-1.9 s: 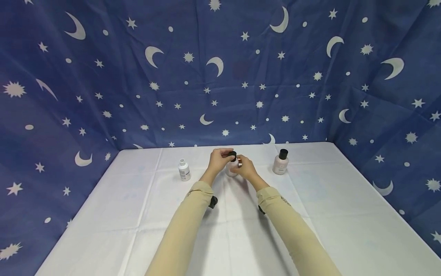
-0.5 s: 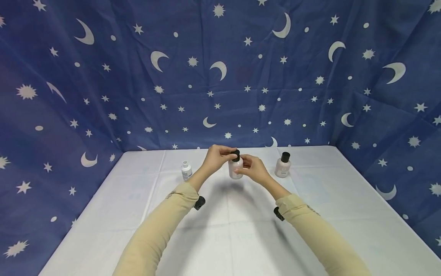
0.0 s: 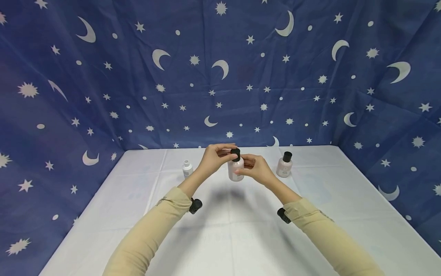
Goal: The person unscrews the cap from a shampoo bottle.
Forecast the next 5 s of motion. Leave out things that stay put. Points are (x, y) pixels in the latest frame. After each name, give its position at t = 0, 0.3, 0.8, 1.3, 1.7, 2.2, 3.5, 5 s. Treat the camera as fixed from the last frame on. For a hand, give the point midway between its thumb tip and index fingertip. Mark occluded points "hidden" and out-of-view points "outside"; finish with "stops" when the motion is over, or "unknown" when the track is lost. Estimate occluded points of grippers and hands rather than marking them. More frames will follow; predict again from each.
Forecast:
pale pink shampoo bottle: (236, 169) (236, 171) (239, 178) (236, 190) (236, 184) (236, 175) stops
black bottle cap: (236, 154) (236, 156) (237, 163) (234, 172) (234, 166) (231, 158) (239, 162) (236, 158)
left hand: (236, 152) (237, 154) (238, 161) (238, 168) (236, 164) (235, 157) (239, 160) (232, 145)
right hand: (236, 164) (237, 165) (238, 174) (234, 186) (233, 179) (231, 170) (237, 173) (235, 171)

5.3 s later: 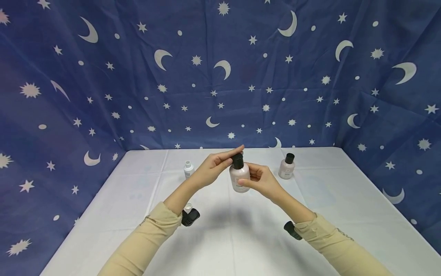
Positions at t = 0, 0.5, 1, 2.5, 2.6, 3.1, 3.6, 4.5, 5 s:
left hand: (237, 154) (237, 157) (234, 161) (234, 161) (233, 162) (230, 166) (233, 154) (233, 162) (235, 162)

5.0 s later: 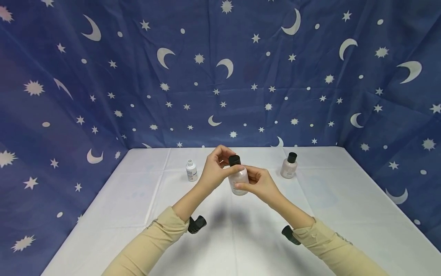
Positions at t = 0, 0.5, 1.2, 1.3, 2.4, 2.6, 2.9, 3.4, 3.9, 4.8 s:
left hand: (238, 161) (238, 151) (237, 158) (237, 158) (234, 154) (235, 156) (236, 159) (237, 162) (231, 154) (236, 160)

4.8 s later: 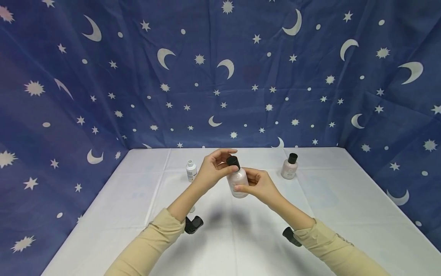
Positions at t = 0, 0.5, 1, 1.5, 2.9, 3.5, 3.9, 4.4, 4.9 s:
left hand: (236, 160) (233, 155) (237, 159) (234, 161) (234, 156) (231, 156) (228, 158) (226, 162) (228, 169)

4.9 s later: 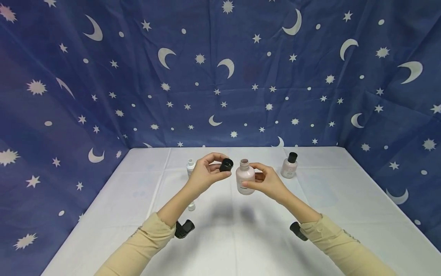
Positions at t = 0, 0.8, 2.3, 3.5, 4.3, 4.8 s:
pale pink shampoo bottle: (245, 179) (247, 176) (242, 166) stops
black bottle cap: (226, 165) (225, 169) (237, 195) (243, 201) stops
left hand: (228, 168) (228, 172) (238, 197) (243, 204) stops
right hand: (242, 175) (246, 172) (241, 164) stops

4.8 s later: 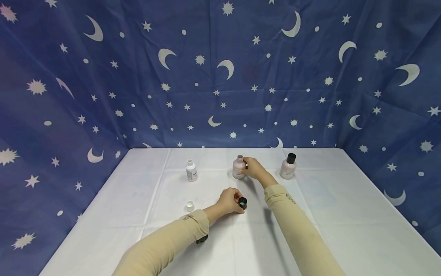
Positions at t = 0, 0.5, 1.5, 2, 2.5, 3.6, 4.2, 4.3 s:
left hand: (242, 207) (243, 207) (240, 204) (233, 197) (237, 187) (257, 174) (265, 165) (266, 163)
right hand: (239, 167) (239, 167) (245, 169) (248, 172) (254, 175) (271, 183) (285, 183) (286, 183)

